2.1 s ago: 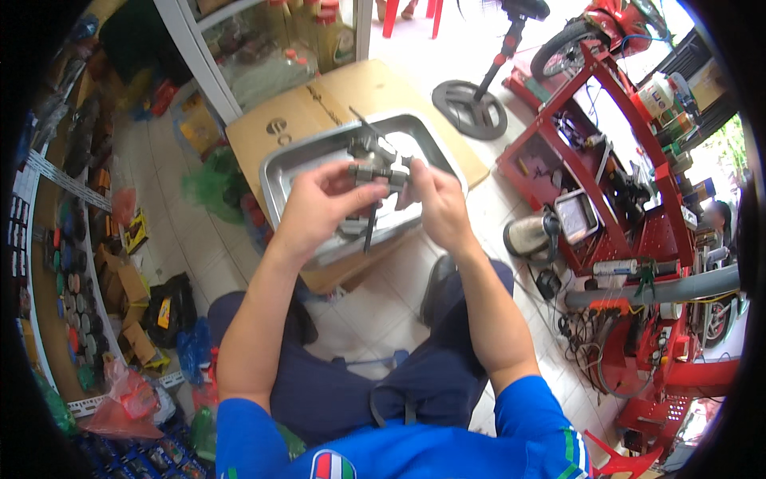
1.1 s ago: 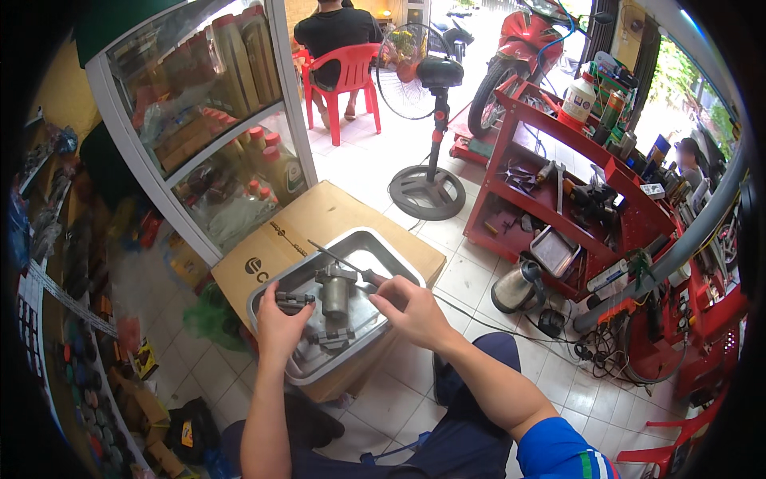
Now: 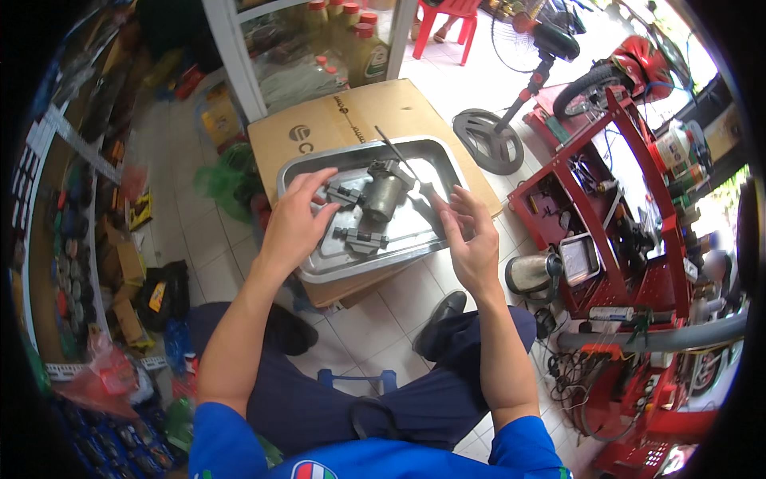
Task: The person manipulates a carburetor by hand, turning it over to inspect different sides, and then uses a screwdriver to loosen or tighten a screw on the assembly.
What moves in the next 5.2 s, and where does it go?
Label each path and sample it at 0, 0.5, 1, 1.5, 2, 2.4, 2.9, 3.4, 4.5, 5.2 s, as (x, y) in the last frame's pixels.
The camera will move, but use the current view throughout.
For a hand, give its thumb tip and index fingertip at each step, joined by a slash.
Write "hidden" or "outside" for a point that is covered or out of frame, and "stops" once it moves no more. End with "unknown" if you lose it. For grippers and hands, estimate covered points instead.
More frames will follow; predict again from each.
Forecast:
red and black handled screwdriver: (420, 183) (429, 182) (424, 181) (429, 174) (451, 178) (440, 220) (434, 217) (433, 212) (413, 220) (424, 220)
cylindrical metal motor assembly (carburetor): (385, 192) (385, 192) (391, 181) (395, 181) (368, 160) (372, 161) (368, 158) (364, 157) (350, 154) (357, 162)
left hand: (342, 203)/(335, 175) (378, 194)/(364, 174) (407, 202)/(364, 155) (404, 201)/(371, 145) (367, 146)/(361, 129) (382, 148)/(369, 133) (388, 154)/(361, 131) (382, 154)/(353, 128) (363, 146)/(340, 121) (382, 159)/(348, 131)
right hand: (451, 212)/(456, 195) (426, 205)/(444, 178) (428, 206)/(439, 183) (435, 190)/(442, 173) (452, 209)/(461, 182) (448, 249)/(456, 219) (446, 249)/(452, 216) (443, 239)/(459, 217) (429, 240)/(411, 246) (424, 247)/(444, 231)

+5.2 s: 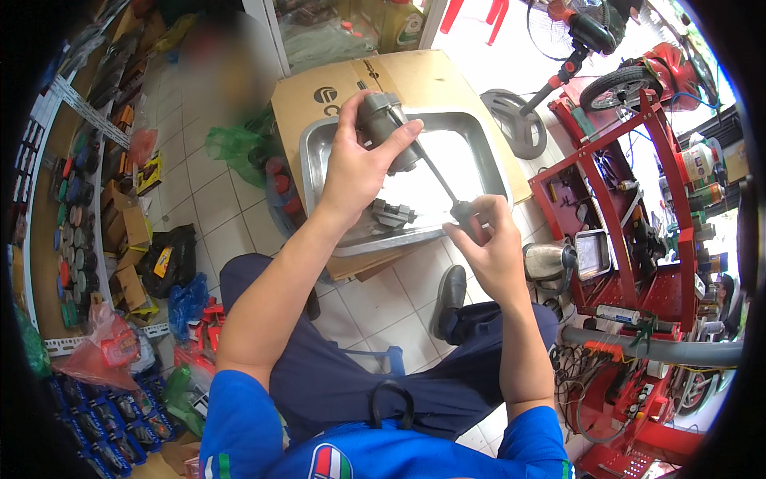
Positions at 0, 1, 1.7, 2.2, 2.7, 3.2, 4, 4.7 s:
red and black handled screwdriver: (452, 198) (438, 189) (436, 189) (441, 185) (441, 183) (444, 181) (444, 179) (443, 185)
cylindrical metal motor assembly (carburetor): (388, 129) (370, 116) (370, 116) (366, 115) (364, 114) (365, 123) (365, 116) (368, 117)
left hand: (415, 129)/(378, 97) (399, 114)/(362, 87) (398, 115)/(357, 86) stops
right hand: (451, 226)/(472, 211) (489, 200)/(451, 221) (478, 209)/(442, 223) (471, 216)/(456, 220) (494, 197)/(455, 219) (470, 213)/(472, 198) (475, 213)/(471, 194) (479, 209)/(469, 194)

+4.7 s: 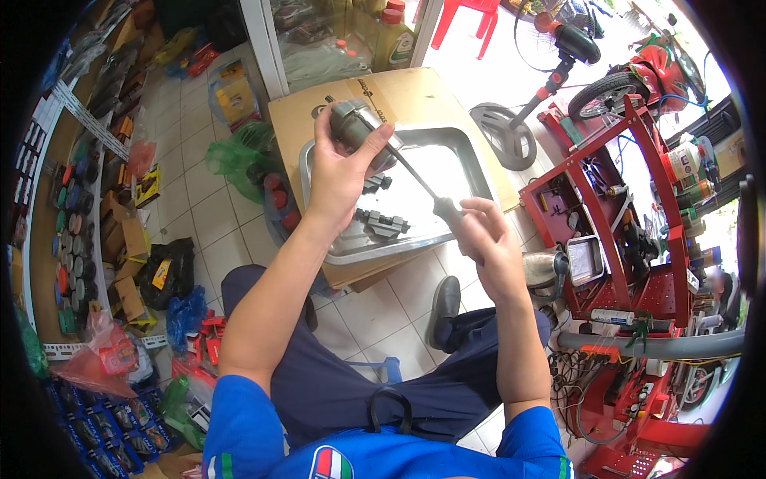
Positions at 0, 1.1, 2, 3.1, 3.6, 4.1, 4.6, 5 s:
cylindrical metal motor assembly (carburetor): (363, 134) (378, 143) (367, 132) (365, 129) (359, 126) stops
left hand: (388, 132)/(349, 106) (408, 146)/(371, 112) (394, 135)/(356, 106) (388, 134)/(357, 99) (381, 127)/(352, 102) (383, 131)/(354, 96) (361, 115)/(354, 100) (377, 129)/(352, 89)
right hand: (467, 217)/(458, 204) (455, 219)/(440, 226) (452, 230)/(453, 227) (448, 232)/(436, 224) (460, 234)/(450, 207) (465, 218)/(446, 203) (455, 230)/(443, 225) (463, 218)/(435, 223)

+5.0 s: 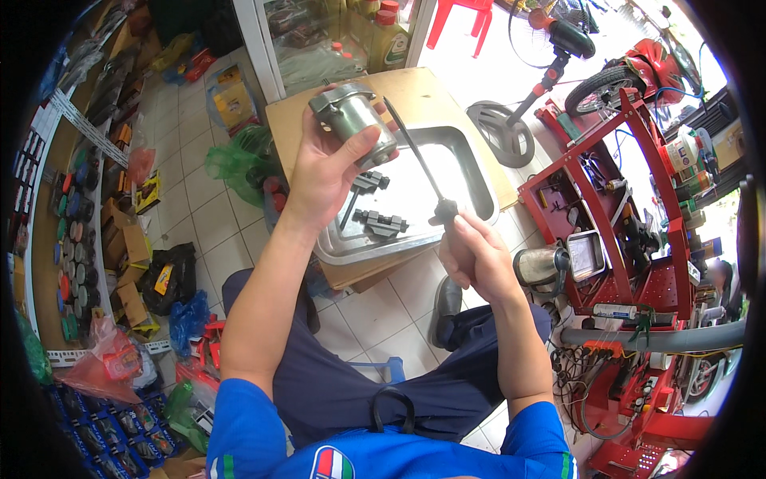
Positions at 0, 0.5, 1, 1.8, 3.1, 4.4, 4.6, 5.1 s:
red and black handled screwdriver: (438, 195) (434, 198) (434, 197) (430, 193) (406, 217) (411, 236) stops
cylindrical metal motor assembly (carburetor): (354, 123) (357, 126) (361, 126) (359, 126) (360, 132) (357, 151) stops
left hand: (373, 130)/(348, 91) (382, 135)/(353, 92) (389, 143)/(353, 94) (391, 148)/(349, 94) (387, 163)/(355, 91) (393, 152)/(388, 124) (390, 156)/(382, 120) (391, 158)/(381, 119)
right hand: (461, 215)/(433, 221) (458, 217)/(431, 225) (457, 222)/(434, 221) (436, 213)/(434, 220) (402, 285)/(396, 243) (401, 302)/(407, 274) (399, 298)/(401, 260) (391, 283)/(395, 280)

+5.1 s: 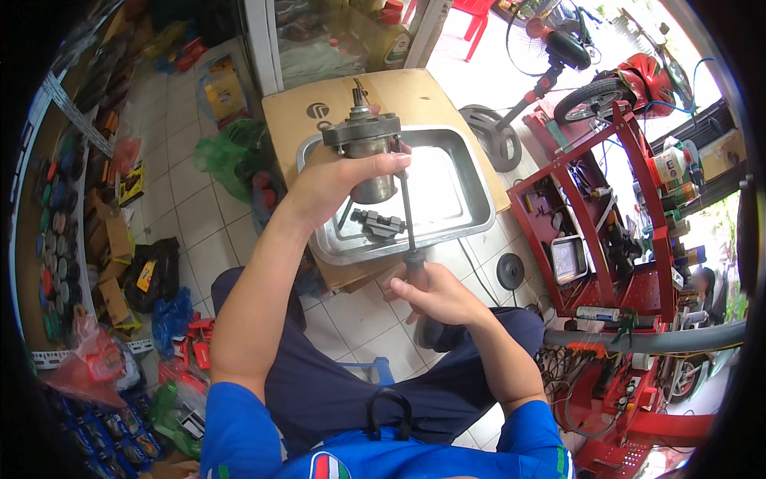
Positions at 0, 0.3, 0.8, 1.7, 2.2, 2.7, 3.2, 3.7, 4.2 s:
red and black handled screwdriver: (410, 241) (400, 242) (394, 238) (401, 241) (398, 240) (398, 236) (393, 225) (393, 222) (390, 229)
cylindrical metal motor assembly (carburetor): (366, 153) (360, 153) (351, 152) (357, 159) (354, 156) (349, 155) (344, 147) stops
left hand: (401, 159)/(387, 118) (396, 158)/(383, 115) (385, 153)/(369, 111) (387, 160)/(376, 118) (384, 154)/(373, 117) (378, 145)/(370, 116) (353, 122)/(340, 110) (358, 118)/(349, 116) (356, 115)/(358, 121)
right hand: (389, 284)/(390, 281) (393, 314)/(387, 278) (397, 311)/(393, 274) (386, 297)/(386, 283) (391, 298)/(406, 275) (394, 299)/(405, 274) (387, 278)/(400, 278) (384, 281)/(404, 264) (388, 291)/(400, 257)

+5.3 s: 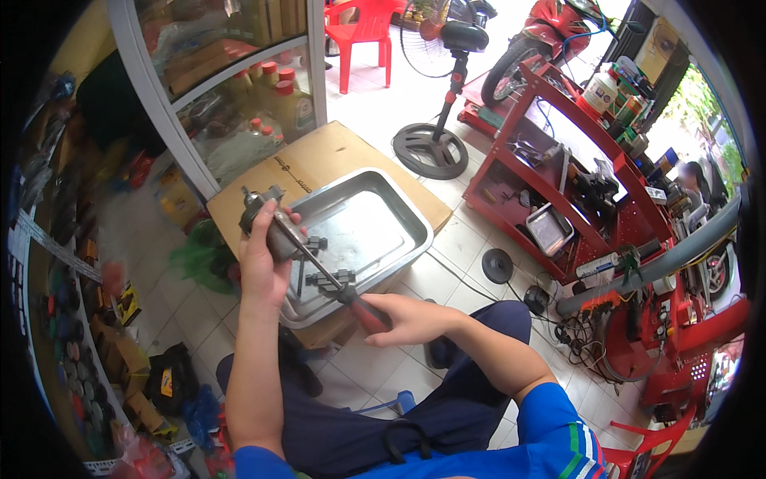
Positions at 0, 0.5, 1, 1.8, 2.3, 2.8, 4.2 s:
left hand: (268, 203)/(277, 204) (264, 204)/(276, 204) (250, 204)/(268, 204) (243, 206)/(277, 199) (247, 206)/(283, 199) (249, 205)/(283, 199) (242, 208)/(273, 197)
right hand: (361, 343)/(360, 317) (364, 349)/(356, 314) (375, 355)/(373, 326) (366, 347)/(373, 324) (365, 346)/(373, 325) (365, 347)/(374, 325) (353, 307)/(361, 313)

